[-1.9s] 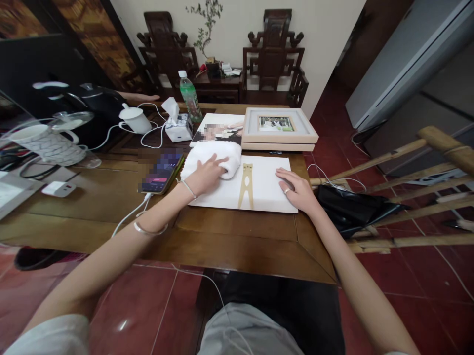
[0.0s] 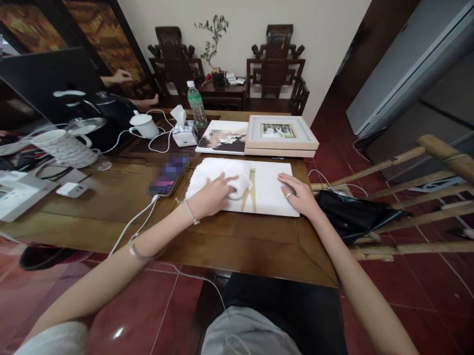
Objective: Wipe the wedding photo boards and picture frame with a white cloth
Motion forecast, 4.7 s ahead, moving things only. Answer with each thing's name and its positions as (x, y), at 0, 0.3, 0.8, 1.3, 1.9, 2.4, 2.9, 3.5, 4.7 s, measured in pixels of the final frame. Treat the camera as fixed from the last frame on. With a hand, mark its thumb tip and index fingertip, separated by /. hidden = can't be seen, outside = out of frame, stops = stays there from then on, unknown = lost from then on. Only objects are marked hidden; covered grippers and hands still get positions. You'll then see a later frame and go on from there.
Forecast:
folded white cloth: (219, 178) (234, 171) (237, 199) (256, 162) (246, 190) (248, 180) (250, 199) (262, 214) hidden
left hand: (219, 196)/(233, 197) (238, 188)/(253, 188) (244, 223)/(255, 222) (266, 171)/(270, 176) (263, 213)/(266, 209) (261, 199)/(267, 195) (266, 224)/(269, 219) (285, 241)/(285, 237) unknown

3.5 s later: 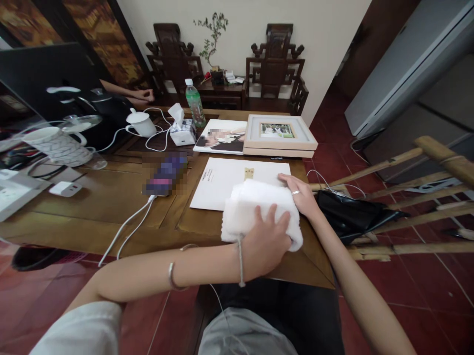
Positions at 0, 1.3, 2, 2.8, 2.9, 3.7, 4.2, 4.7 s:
folded white cloth: (261, 214) hidden (245, 168) (246, 171) (246, 170) (246, 171) (223, 160) (207, 198)
right hand: (287, 180)/(276, 177) (282, 187)/(272, 179) stops

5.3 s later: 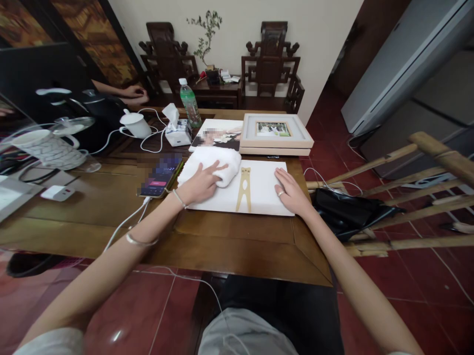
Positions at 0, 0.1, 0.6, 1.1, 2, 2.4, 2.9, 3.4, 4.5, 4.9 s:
folded white cloth: (211, 166) (209, 176) (203, 197) (209, 177) (231, 174) (234, 203) (244, 162) (246, 214) (254, 190) (250, 217)
left hand: (212, 184)/(220, 188) (210, 196)/(218, 201) (207, 215)/(216, 222) (208, 199)/(219, 202) (235, 193)/(247, 192) (241, 227)/(251, 226) (255, 172)/(261, 175) (263, 240)/(266, 234) (272, 213)/(275, 211) (269, 241)/(272, 236)
right hand: (275, 186)/(271, 171) (276, 186)/(271, 171) (276, 185)/(271, 171) (276, 186)/(271, 171) (276, 186)/(271, 171) (275, 185)/(271, 171) (276, 186)/(270, 171) (278, 186)/(270, 171) (279, 176)/(272, 165) (278, 178)/(270, 169)

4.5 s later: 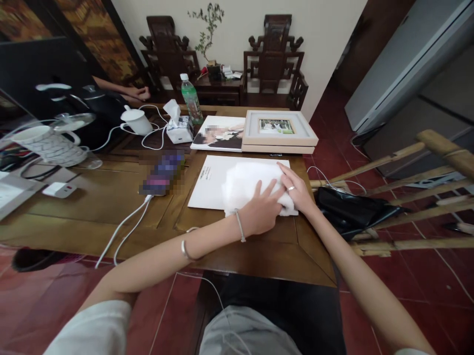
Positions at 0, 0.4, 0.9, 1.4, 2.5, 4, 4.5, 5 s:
folded white cloth: (257, 188) (253, 215) (274, 158) (248, 171) (241, 207) (207, 195) (213, 171) (205, 192)
left hand: (275, 212)/(278, 210) (272, 240)/(275, 235) (284, 159)/(283, 167) (263, 193)/(265, 193) (255, 233)/(258, 228) (203, 214)/(211, 224) (211, 192)/(219, 197) (203, 214)/(215, 219)
right hand: (282, 174)/(276, 163) (282, 176)/(274, 167) (280, 182)/(272, 173) stops

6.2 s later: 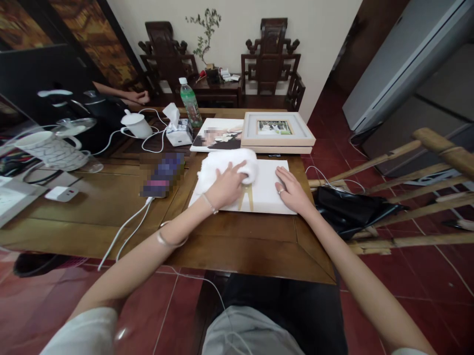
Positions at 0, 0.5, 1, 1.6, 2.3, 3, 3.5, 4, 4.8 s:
folded white cloth: (227, 169) (242, 215) (241, 163) (246, 205) (249, 194) (232, 166) (198, 197) (198, 196) (204, 194)
dark wedding photo board with white back: (249, 190) (249, 190) (249, 190) (249, 190) (249, 190) (249, 190) (249, 190) (248, 184) (261, 180)
left hand: (236, 185)/(247, 183) (257, 245)/(262, 241) (254, 173)/(259, 174) (261, 229)/(264, 225) (260, 210)/(262, 211) (242, 176)/(246, 178) (200, 221)/(209, 229) (222, 218)/(210, 224) (209, 212)/(218, 219)
right hand: (276, 183)/(272, 170) (276, 184)/(270, 170) (276, 183)/(272, 170) (278, 179)/(272, 170) (281, 178)/(274, 171) (278, 184)/(271, 173) (263, 195)/(260, 179) (241, 211)/(232, 195) (261, 198)/(247, 193)

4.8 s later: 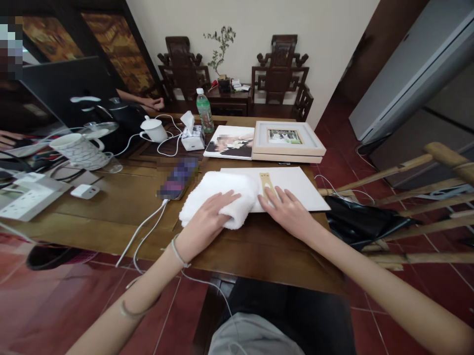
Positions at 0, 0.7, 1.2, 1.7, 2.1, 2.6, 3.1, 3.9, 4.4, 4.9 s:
folded white cloth: (218, 198) (218, 212) (225, 239) stops
dark wedding photo board with white back: (273, 187) (326, 163) (310, 176) (240, 198) (211, 193) (203, 185) (200, 184) (199, 171) (212, 146) (227, 144)
white wedding portrait photo board: (230, 142) (230, 142) (230, 142) (230, 142) (230, 142) (230, 142) (230, 141) (227, 130) (221, 113) (226, 122)
left hand: (223, 216)/(231, 223) (232, 241)/(226, 255) (257, 218)/(253, 199) (216, 260)/(224, 226) (208, 221)/(202, 222) (199, 216)/(194, 209) (195, 217)/(189, 205) (193, 197)/(185, 182) (209, 161)/(207, 158) (226, 151)/(226, 147)
right hand: (273, 205)/(258, 199) (374, 195)/(350, 172) (304, 118)/(300, 119) (273, 191)/(269, 182) (244, 191)/(242, 185) (245, 157)/(243, 158) (232, 160)/(233, 148) (240, 136)/(232, 133) (241, 122)/(232, 118) (238, 128)/(229, 124)

